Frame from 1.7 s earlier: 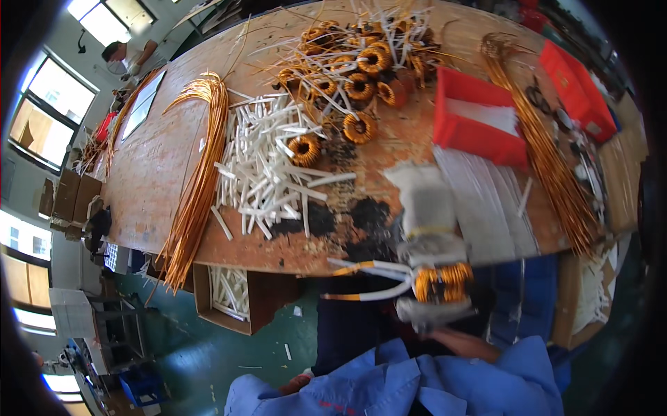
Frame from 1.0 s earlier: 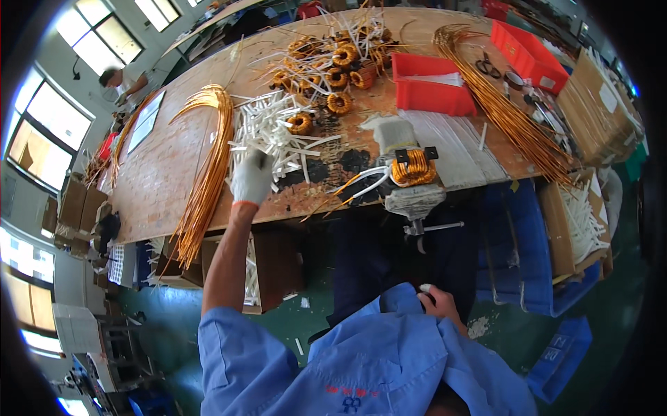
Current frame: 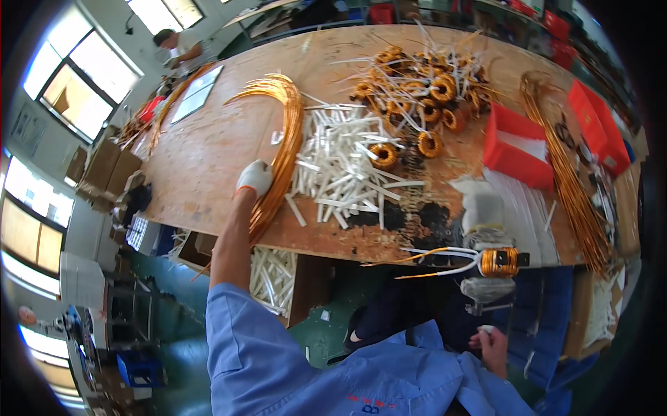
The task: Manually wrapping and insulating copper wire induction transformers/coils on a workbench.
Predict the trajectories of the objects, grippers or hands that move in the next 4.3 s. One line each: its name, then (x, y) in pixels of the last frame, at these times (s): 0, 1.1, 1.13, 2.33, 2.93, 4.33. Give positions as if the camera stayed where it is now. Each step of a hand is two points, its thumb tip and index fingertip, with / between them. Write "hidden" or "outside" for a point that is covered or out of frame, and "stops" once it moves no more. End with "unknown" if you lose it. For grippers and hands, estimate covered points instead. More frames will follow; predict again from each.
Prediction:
left hand: (268, 167)/(262, 168) (404, 195)/(416, 175) (446, 277)/(463, 255) (285, 203)/(285, 198) (407, 184)/(409, 172) (427, 331)/(442, 316)
right hand: (481, 332)/(477, 331) (535, 357)/(560, 329) (524, 363)/(555, 332) (466, 347)/(465, 346) (454, 346)/(454, 341) (471, 348)/(474, 340)

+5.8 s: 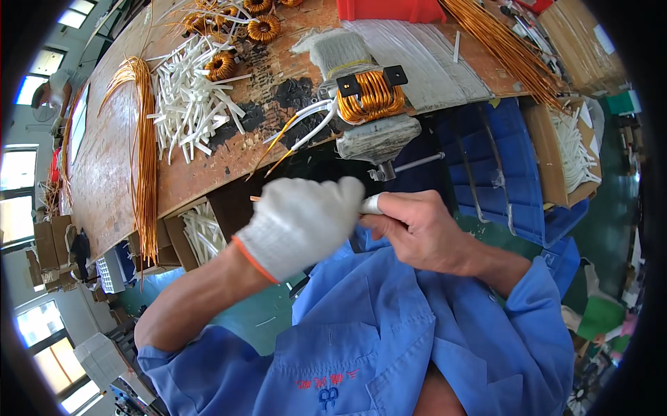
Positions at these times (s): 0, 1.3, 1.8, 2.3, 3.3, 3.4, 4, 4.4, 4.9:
long copper wire strand: (363, 207) (402, 134) (416, 161) (402, 145) (391, 120) (392, 121) (358, 77) (353, 87) (372, 80)
white insulating sleeve: hidden (341, 75) (329, 96) (341, 137) (339, 101) (336, 104) hidden hidden hidden
left hand: (327, 203)/(326, 188) (305, 70)/(334, 50) (286, 116)/(305, 98) (341, 145)/(318, 125) (321, 127)/(312, 105) (325, 132)/(311, 94) (396, 129)/(368, 79) (389, 128)/(362, 74) (387, 130)/(363, 83)
right hand: (370, 217)/(369, 212) (397, 138)/(392, 131) (411, 151)/(406, 144) (402, 142)/(396, 145) (392, 135)/(396, 149) (394, 140)/(400, 153) (334, 73)/(358, 65) (321, 71)/(343, 68) (352, 67)/(371, 73)

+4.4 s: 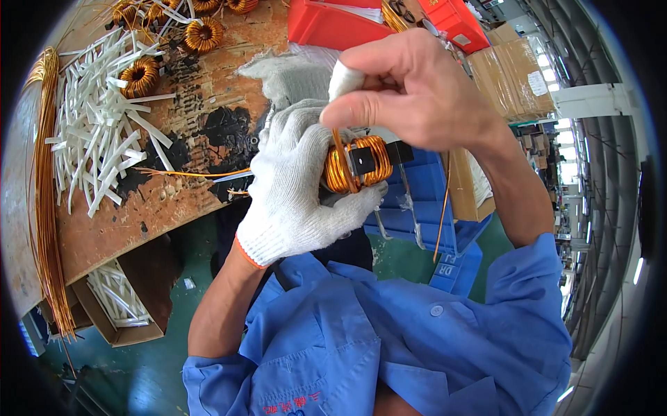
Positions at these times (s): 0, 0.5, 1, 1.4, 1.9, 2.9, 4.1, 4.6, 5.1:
long copper wire strand: (339, 144) (345, 130) (344, 137) (341, 135) (337, 128) (399, 115) stops
white-tipped hook tool with gray handle: hidden hidden hidden hidden hidden (478, 84) (478, 84) (460, 69) (442, 112)
hook tool with wooden handle: hidden hidden hidden hidden hidden (464, 57) (464, 60) (449, 63) (449, 63)
left hand: (368, 193)/(348, 128) (366, 196)/(350, 141) (368, 208)/(349, 138) (372, 208)/(351, 136) (348, 174)/(344, 143) (265, 153)/(261, 150) (191, 205)/(190, 166) (223, 218)/(214, 179) (250, 148)/(248, 128)
right hand: (326, 127)/(346, 125) (341, 118)/(351, 125) (335, 123)/(343, 127) (335, 122)/(342, 126) (356, 119)/(357, 115) (462, 85)/(462, 85) (444, 64)/(446, 63) (463, 86)/(464, 82) (484, 74)/(484, 75)

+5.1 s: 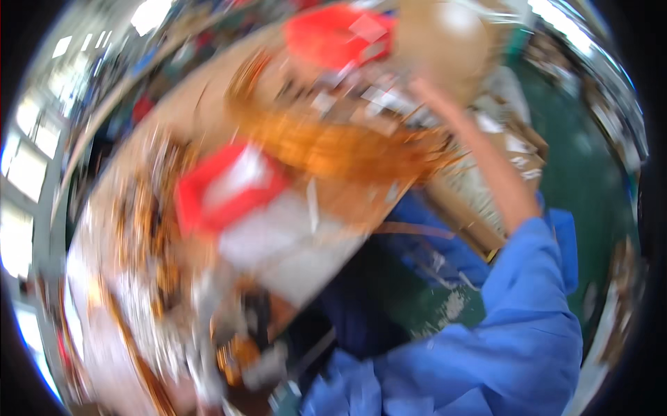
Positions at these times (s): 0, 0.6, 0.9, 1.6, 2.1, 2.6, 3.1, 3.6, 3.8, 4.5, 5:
copper-wound toroidal coil with black feet: (238, 359) (238, 359) (238, 359) (241, 354) (284, 385) (239, 346) (237, 343) (245, 353) (248, 342) (247, 347) (246, 351)
long copper wire strand: (391, 227) (208, 169) (235, 138) (270, 182) (314, 203) (250, 207) (240, 196) (222, 213) (220, 211) (231, 200) (351, 339)
white-tipped hook tool with gray handle: (389, 176) (337, 373) (293, 368) (309, 369) outside (299, 399) (283, 394) (283, 394) (283, 394) (296, 394) outside
metal vise handle: hidden (323, 344) (323, 344) (323, 344) hidden hidden hidden (282, 377) (297, 337) hidden hidden
left hand: (214, 342)/(215, 325) (183, 250)/(195, 247) (194, 228)/(201, 228) (223, 343)/(229, 328) (239, 369)/(239, 351) (247, 335)/(230, 307) (246, 333)/(224, 317) (253, 342)/(234, 324) (242, 332)/(230, 317) (232, 338)/(230, 322) (215, 346)/(206, 325)
right hand: (412, 78)/(417, 77) (352, 385)/(344, 370) (302, 382)/(298, 364) (317, 389)/(327, 382) outside (304, 403)/(301, 410) (302, 366)/(304, 360) (273, 386)/(274, 382) (303, 334)/(295, 340) (299, 393)/(288, 395) outside

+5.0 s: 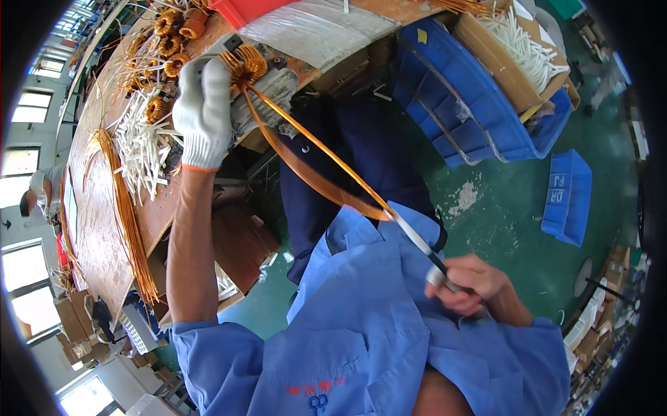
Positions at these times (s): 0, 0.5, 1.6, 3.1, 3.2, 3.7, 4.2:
long copper wire strand: (360, 182) (395, 137) (396, 91) (363, 93) (366, 105) (363, 122) (361, 174)
white-tipped hook tool with gray handle: (438, 264) (492, 208) (293, 81) (308, 82) (312, 92) (303, 98) (294, 93)
left hand: (202, 71)/(199, 61) (345, 143)/(310, 137) (264, 93)/(214, 68) (265, 99)/(231, 62) (264, 99)/(230, 59) (233, 83)/(236, 67) (247, 102)/(231, 59)
right hand: (446, 278)/(427, 297) (492, 210)/(477, 213) (283, 102)/(285, 116) (297, 115)/(306, 138) (298, 121)/(307, 145) (293, 125)/(303, 151) (288, 110)/(297, 138)

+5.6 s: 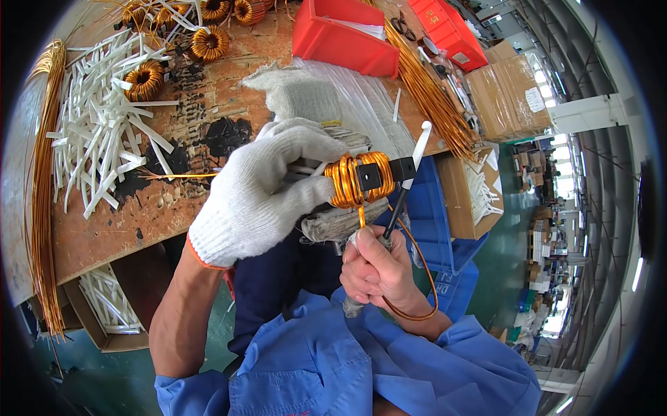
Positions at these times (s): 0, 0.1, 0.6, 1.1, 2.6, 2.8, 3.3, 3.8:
long copper wire strand: (422, 317) (421, 316) (418, 325) (423, 338) (420, 324) (424, 317) (437, 286) (424, 309)
white-tipped hook tool with gray handle: (390, 229) (390, 229) (389, 237) (401, 250) (394, 242) (402, 235) (405, 224) (391, 253)
left hand: (327, 192)/(336, 157) (325, 189)/(332, 156) (339, 205)/(353, 149) (363, 214)/(354, 147) (361, 217)/(355, 147) (356, 218)/(355, 148) (335, 201)/(348, 157) (355, 234)/(351, 159)
right hand: (362, 229)/(350, 261) (362, 229)/(350, 261) (357, 237)/(346, 262) (367, 251)/(361, 282) (364, 244)/(353, 270) (366, 238)/(355, 261) (367, 227)/(361, 247) (358, 259)/(346, 277)

